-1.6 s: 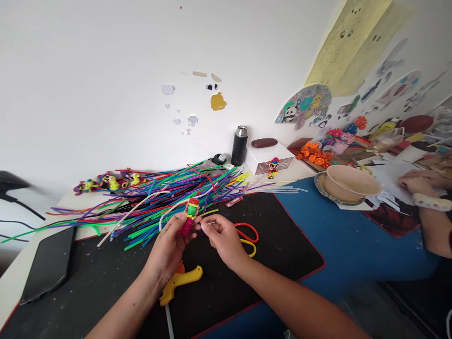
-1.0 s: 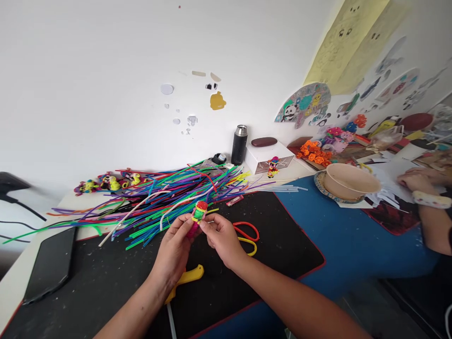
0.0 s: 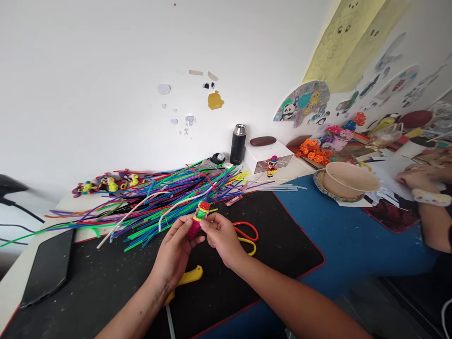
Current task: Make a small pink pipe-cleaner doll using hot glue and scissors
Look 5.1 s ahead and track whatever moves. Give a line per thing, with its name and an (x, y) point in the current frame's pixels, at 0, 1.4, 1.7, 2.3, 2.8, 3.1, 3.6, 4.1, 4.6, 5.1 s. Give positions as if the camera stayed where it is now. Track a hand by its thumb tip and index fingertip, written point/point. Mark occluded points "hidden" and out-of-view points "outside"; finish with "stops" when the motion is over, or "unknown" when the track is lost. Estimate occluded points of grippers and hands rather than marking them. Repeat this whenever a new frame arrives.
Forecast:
pink pipe-cleaner doll with green and red top: (200, 217) (200, 217) (199, 218) (201, 219) (204, 220) (208, 222) stops
left hand: (193, 219)/(195, 218) (198, 222)/(193, 223) (197, 221)/(192, 223) (197, 222)/(197, 225) (205, 226)/(203, 227) (205, 225)/(205, 226) (206, 225)/(205, 228) (206, 225)/(205, 227) (201, 225)/(199, 227) (204, 225)/(204, 227)
right hand: (201, 220)/(205, 225) (199, 224)/(201, 228) (198, 224)/(201, 229) (201, 222)/(204, 227) (208, 222)/(209, 228) (208, 223)/(209, 228) (208, 226)/(212, 232) (205, 227)/(210, 233) stops

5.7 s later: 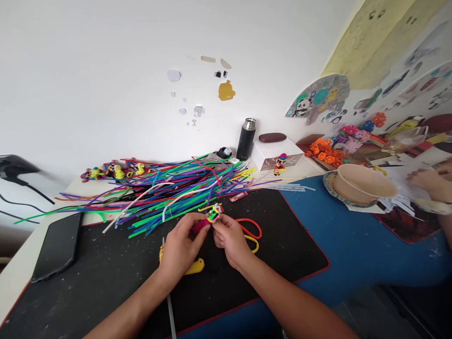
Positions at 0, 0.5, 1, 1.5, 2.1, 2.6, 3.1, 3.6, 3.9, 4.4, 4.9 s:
pink pipe-cleaner doll with green and red top: (211, 216) (212, 216) (208, 213) (205, 212) (208, 213) (198, 206) (164, 187) (144, 176) (143, 173) (163, 179) (174, 182)
yellow hot glue gun: (165, 260) (165, 260) (165, 260) (165, 260) (165, 260) (165, 260) (166, 273) (160, 271) (191, 215) (193, 209) (192, 201)
left hand: (209, 226)/(209, 220) (208, 225)/(208, 218) (208, 218)/(204, 216) (206, 217)/(202, 215) (206, 219)/(202, 216) (199, 210)/(195, 208) (162, 188)/(161, 190) (141, 180)/(138, 181) (140, 176)/(138, 177) (159, 181)/(159, 182) (170, 185)/(169, 185)
right hand: (210, 219)/(216, 226) (210, 219)/(215, 225) (209, 220)/(212, 225) (209, 218)/(208, 226) (209, 218)/(211, 228) (198, 233)/(197, 239) (179, 291)/(180, 260) (184, 279)/(178, 261) (203, 215)/(198, 222) (194, 216)/(192, 221) (193, 206)/(193, 219)

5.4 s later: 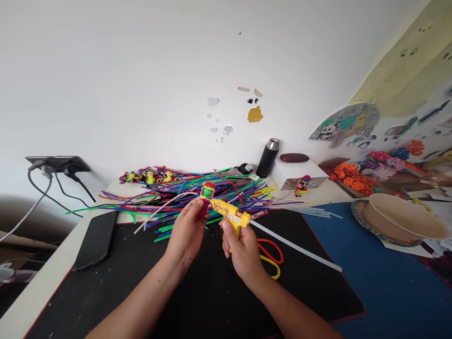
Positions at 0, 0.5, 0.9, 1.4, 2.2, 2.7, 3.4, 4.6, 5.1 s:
right hand: (224, 220)/(223, 236) (222, 221)/(219, 231) (226, 222)/(226, 236) (227, 222)/(223, 232) (229, 223)/(231, 241) (225, 229)/(221, 233) (222, 231)/(220, 232) (225, 233)/(219, 227) (225, 233)/(220, 231)

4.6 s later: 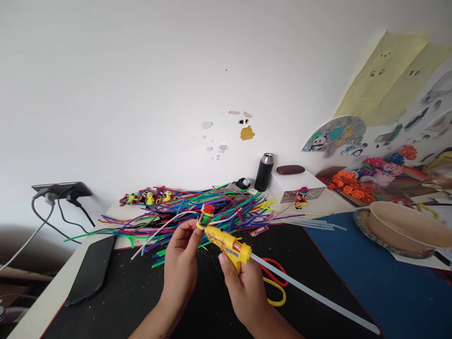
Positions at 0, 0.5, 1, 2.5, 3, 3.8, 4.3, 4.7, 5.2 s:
right hand: (222, 254)/(217, 248) (222, 255)/(218, 253) (225, 255)/(220, 249) (221, 262)/(216, 254) (222, 262)/(217, 247) stops

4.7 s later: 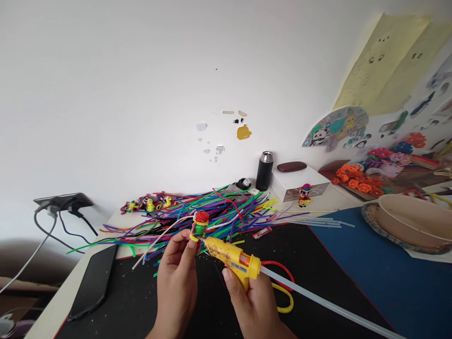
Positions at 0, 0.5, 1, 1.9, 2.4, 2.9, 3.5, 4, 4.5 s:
right hand: (225, 271)/(220, 254) (225, 270)/(219, 253) (225, 270)/(220, 252) (229, 272)/(222, 273) stops

